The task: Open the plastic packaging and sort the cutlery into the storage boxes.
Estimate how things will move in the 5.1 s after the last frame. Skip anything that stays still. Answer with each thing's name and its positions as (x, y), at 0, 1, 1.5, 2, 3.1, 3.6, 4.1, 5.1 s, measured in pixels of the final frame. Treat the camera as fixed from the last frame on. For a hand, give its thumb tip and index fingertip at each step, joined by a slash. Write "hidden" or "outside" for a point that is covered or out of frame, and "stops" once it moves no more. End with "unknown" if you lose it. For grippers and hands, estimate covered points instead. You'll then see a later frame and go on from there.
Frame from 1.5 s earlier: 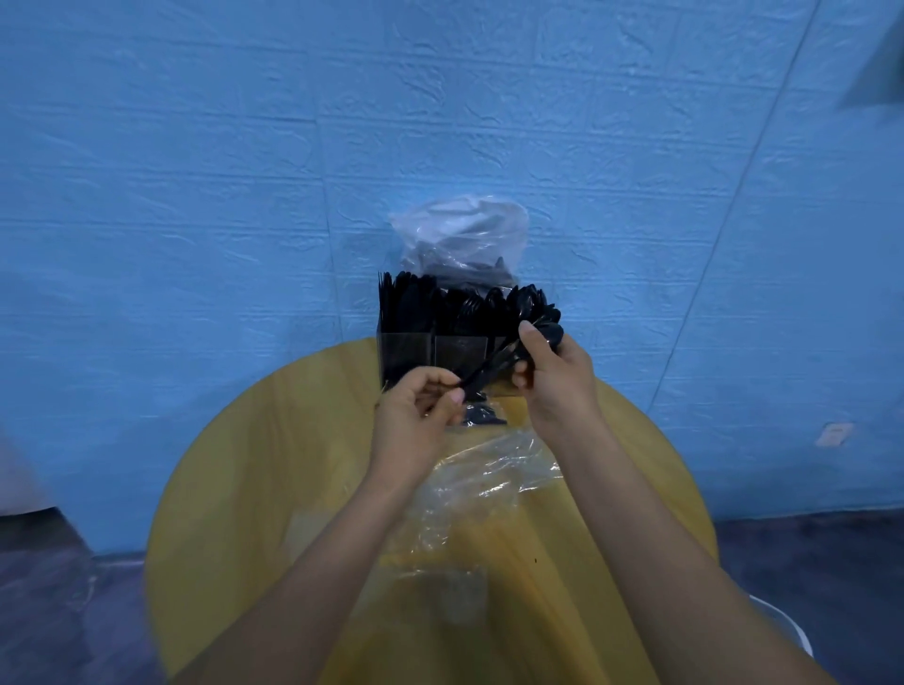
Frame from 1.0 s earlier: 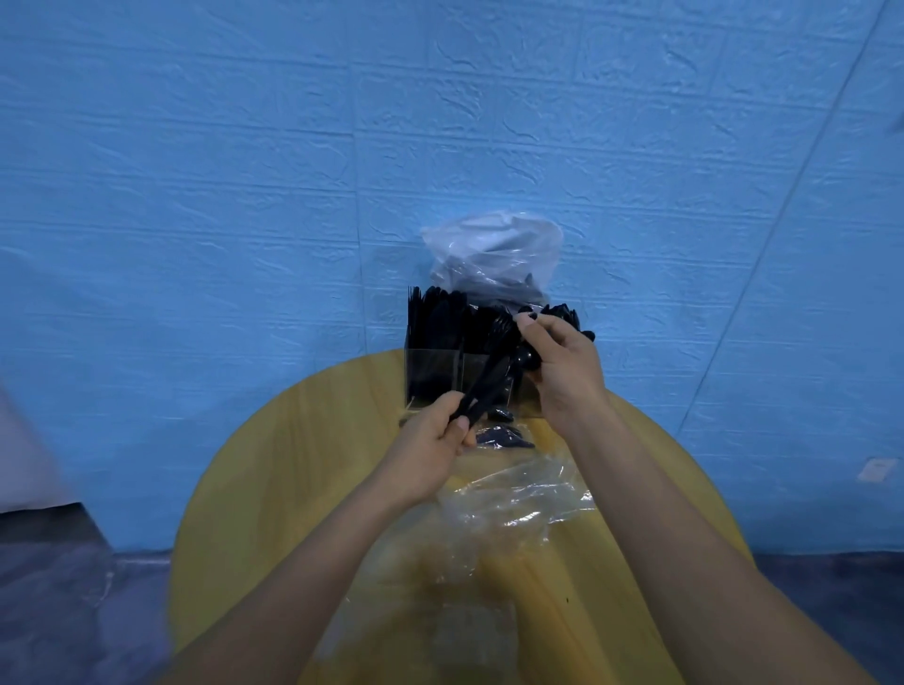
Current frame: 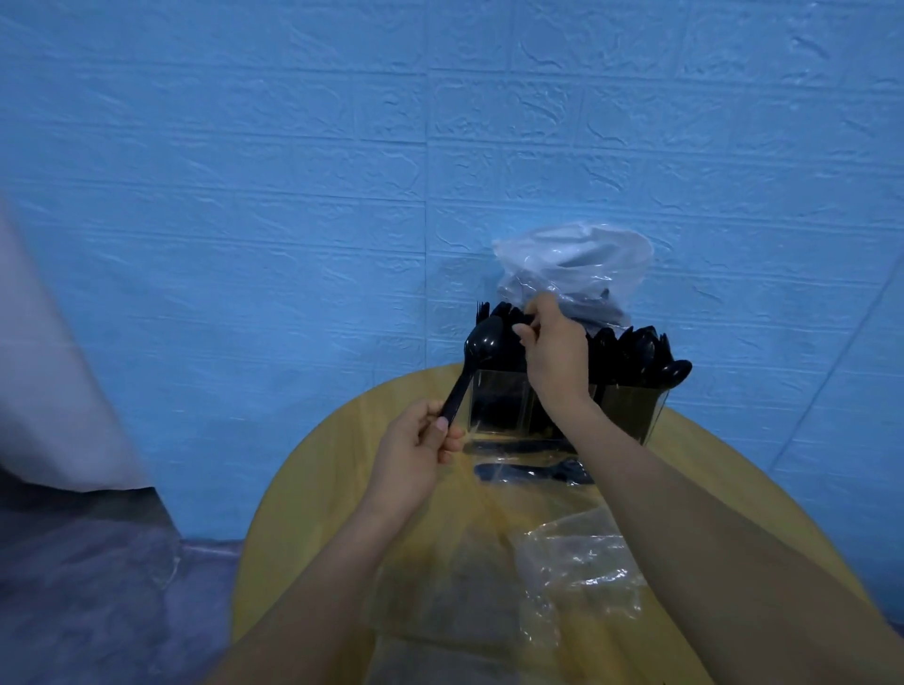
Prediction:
black plastic fork: (468, 371) (632, 348) (595, 341) hidden hidden hidden hidden hidden
black plastic spoon: (468, 371) (514, 385) (520, 387) (561, 390) (695, 346) (697, 352) (703, 341) (696, 364)
left hand: (439, 418)/(458, 414) (514, 415)/(532, 423) (515, 418)/(531, 419) (552, 420)/(570, 420) (599, 416)/(628, 378) stops
right hand: (525, 323)/(526, 317) (667, 313)/(683, 316) (596, 335)/(608, 314) (594, 353)/(581, 350) (723, 331)/(730, 315) (722, 339)/(719, 325) (738, 322)/(744, 302) (720, 357)/(718, 345)

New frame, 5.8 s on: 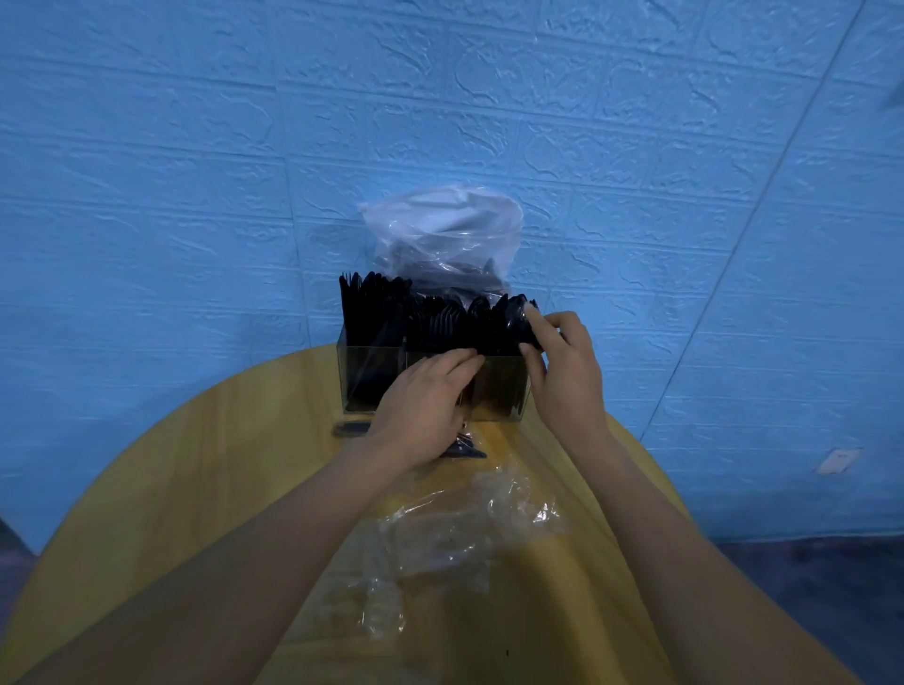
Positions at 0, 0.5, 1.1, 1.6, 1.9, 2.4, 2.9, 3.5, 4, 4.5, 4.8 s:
clear plastic cutlery packet: (458, 448) (409, 449) (408, 434) (420, 448) (424, 437) (425, 423) (458, 397) (433, 406) (432, 414) (428, 421) (435, 416)
left hand: (460, 395)/(486, 341) (371, 462)/(383, 421) (360, 427)/(334, 418) (366, 428)/(370, 406) (366, 425)/(374, 416) (347, 413)/(354, 418) (356, 428)/(343, 415) (304, 411)/(301, 405) (361, 422)/(355, 411) (350, 419)/(350, 421) (356, 422)/(352, 420)
right hand: (529, 341)/(528, 311) (438, 448)/(435, 423) (429, 455)/(425, 428) (446, 461)/(447, 451) (460, 435)/(467, 433) (479, 419)/(479, 428) (505, 402)/(510, 400) (509, 407)/(508, 412) (497, 410)/(486, 409) (498, 414)/(489, 418) (512, 411)/(502, 414)

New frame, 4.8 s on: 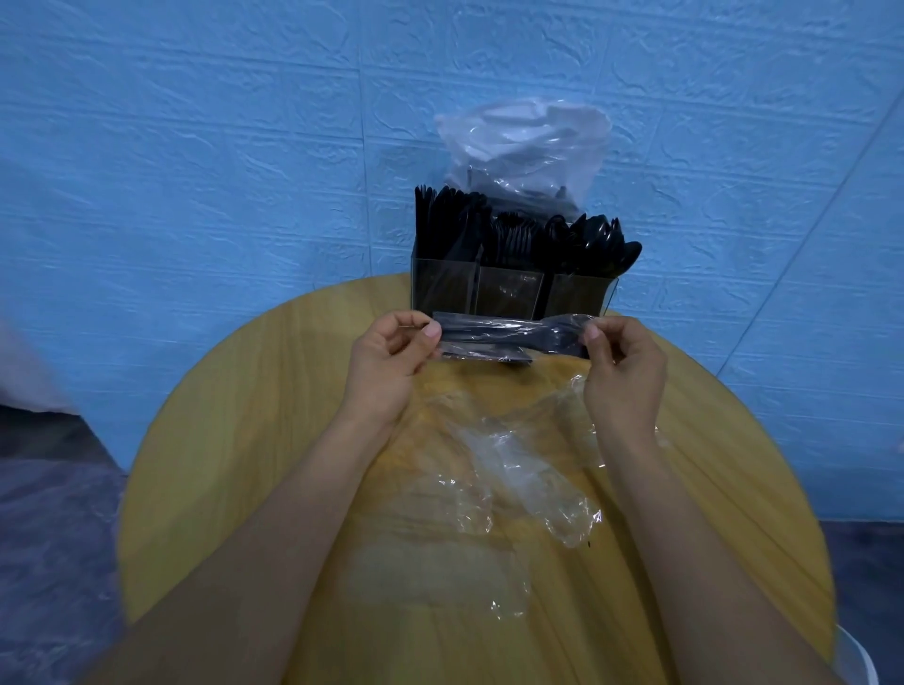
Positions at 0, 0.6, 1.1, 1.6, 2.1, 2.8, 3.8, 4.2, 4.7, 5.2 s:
black plastic knife: hidden hidden (404, 242) (525, 268) (491, 240) (459, 215) hidden hidden hidden hidden
black plastic fork: hidden hidden (404, 242) (525, 268) (441, 218) (398, 216) (516, 249) (589, 195) (543, 224) hidden
black plastic spoon: hidden hidden (409, 240) (525, 268) (441, 218) (398, 216) (508, 253) (481, 251) (482, 251) (597, 245)
clear plastic cutlery packet: (508, 333) (513, 332) (511, 358) hidden hidden hidden hidden hidden hidden hidden
left hand: (435, 326)/(432, 321) (425, 322)/(432, 320) (349, 261)/(356, 257) (472, 290)/(474, 295) (439, 253)/(446, 275) (392, 241)/(405, 260) (480, 271)/(494, 299) (459, 275)/(481, 291) (458, 275)/(480, 288) (539, 282)/(549, 271)
right hand: (595, 325)/(585, 326) (608, 334)/(597, 331) (583, 352)/(574, 341) (563, 223)/(554, 236) (551, 195)/(528, 206) (481, 194)/(474, 181) (547, 219)/(560, 209) (608, 177)/(633, 153) (533, 243)/(535, 222) (625, 212)/(633, 203)

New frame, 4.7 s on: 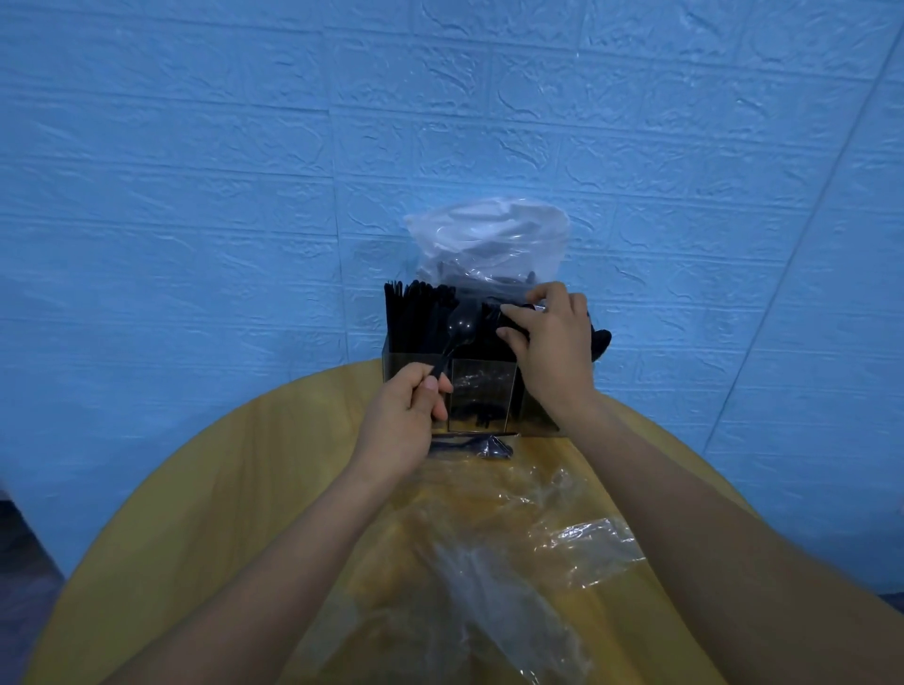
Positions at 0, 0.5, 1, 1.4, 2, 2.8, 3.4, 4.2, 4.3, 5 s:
black plastic spoon: (451, 346) (565, 337) (592, 315) (566, 327) hidden hidden hidden hidden hidden hidden
clear plastic cutlery packet: (466, 446) (466, 446) (466, 446) (466, 446) (466, 446) (437, 419) (443, 426) (440, 421) (441, 420) (450, 426)
left hand: (428, 371)/(451, 385) (511, 375)/(520, 362) (523, 386)/(539, 350) (524, 384)/(542, 344) (463, 421)/(475, 385) (377, 407)/(362, 381) (397, 414)/(393, 407) (367, 410)/(375, 411) (365, 412)/(374, 412) (376, 416)/(378, 409)
right hand: (503, 332)/(504, 312) (588, 305)/(595, 297) (587, 305)/(595, 291) (548, 329)/(562, 314) (502, 387)/(495, 373) (471, 430)/(472, 415) (480, 442)/(482, 426) (517, 420)/(515, 429) (517, 418)/(513, 419) (527, 414)/(525, 425)

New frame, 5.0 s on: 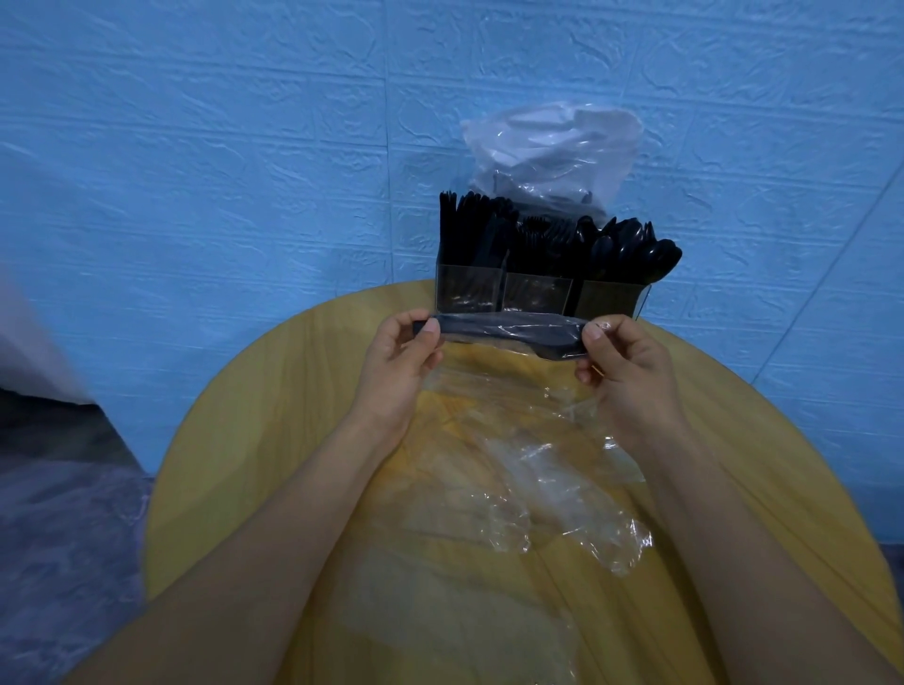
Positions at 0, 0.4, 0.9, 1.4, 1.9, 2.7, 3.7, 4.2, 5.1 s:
black plastic knife: hidden hidden hidden (464, 332) (466, 239) (556, 325) (528, 186) (488, 216) hidden
black plastic fork: hidden hidden hidden (464, 335) (461, 248) (553, 329) (386, 243) (407, 234) (632, 201)
black plastic spoon: hidden hidden hidden (467, 339) (466, 249) (553, 329) (402, 243) (424, 245) (488, 261)
clear plastic cutlery packet: (508, 333) (515, 338) (508, 343) (553, 340) (555, 341) (514, 410) stops
left hand: (434, 322)/(436, 315) (451, 341)/(445, 329) (448, 344)/(447, 337) (410, 322)/(418, 330) (390, 245)/(402, 257) (508, 330)/(519, 332) (382, 270)/(402, 297) (399, 275)/(423, 282) (466, 296)/(495, 303)
right hand: (584, 327)/(583, 337) (594, 326)/(603, 330) (584, 331)/(587, 327) (622, 331)/(625, 340) (628, 332)/(634, 328) (593, 265)/(607, 263) (582, 154)/(582, 155) (493, 211)/(499, 195) (708, 155)/(696, 166)

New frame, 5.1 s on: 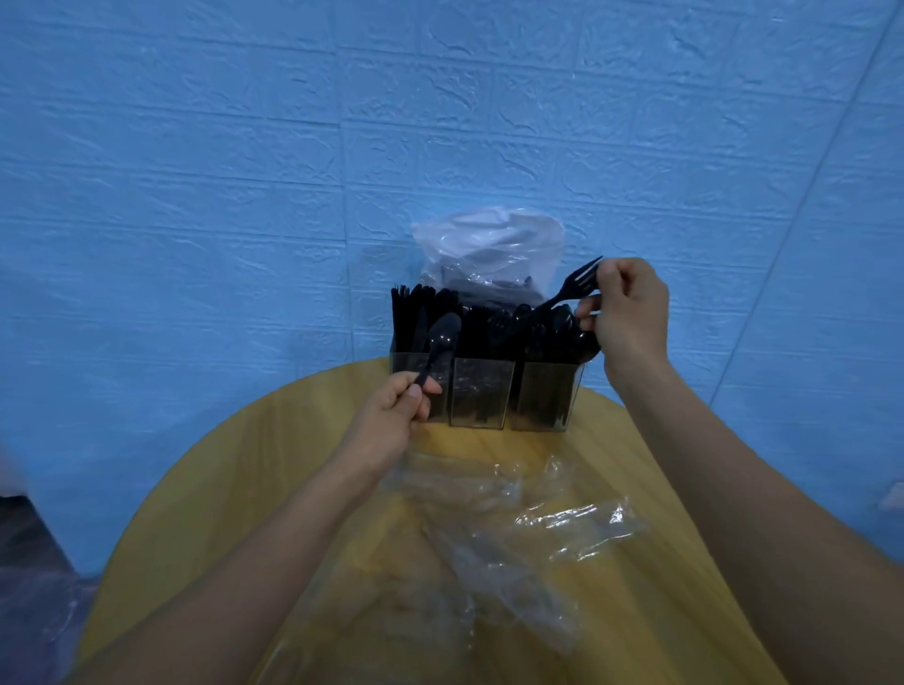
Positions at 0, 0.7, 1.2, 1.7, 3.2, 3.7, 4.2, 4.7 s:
black plastic fork: (554, 299) (498, 329) hidden hidden hidden hidden hidden hidden
black plastic spoon: (434, 353) (444, 352) (538, 346) (603, 320) hidden hidden hidden hidden
bunch of empty clear plastic wrappers: (487, 558) (487, 558) (487, 558) (487, 558) (455, 558) (485, 535) (477, 486) (504, 441)
left hand: (415, 385)/(441, 390) (424, 382)/(450, 385) (502, 380)/(519, 374) (530, 383)/(542, 344) (401, 657)/(438, 458) (424, 538)/(450, 506) (428, 502)/(438, 501) (495, 497)/(517, 520)
right hand: (609, 263)/(599, 274) (491, 335)/(491, 315) (570, 321)/(582, 318) (608, 314)/(619, 305) (461, 598)/(448, 515) (515, 555)/(506, 498) (515, 502)/(517, 488) (488, 458)/(466, 476)

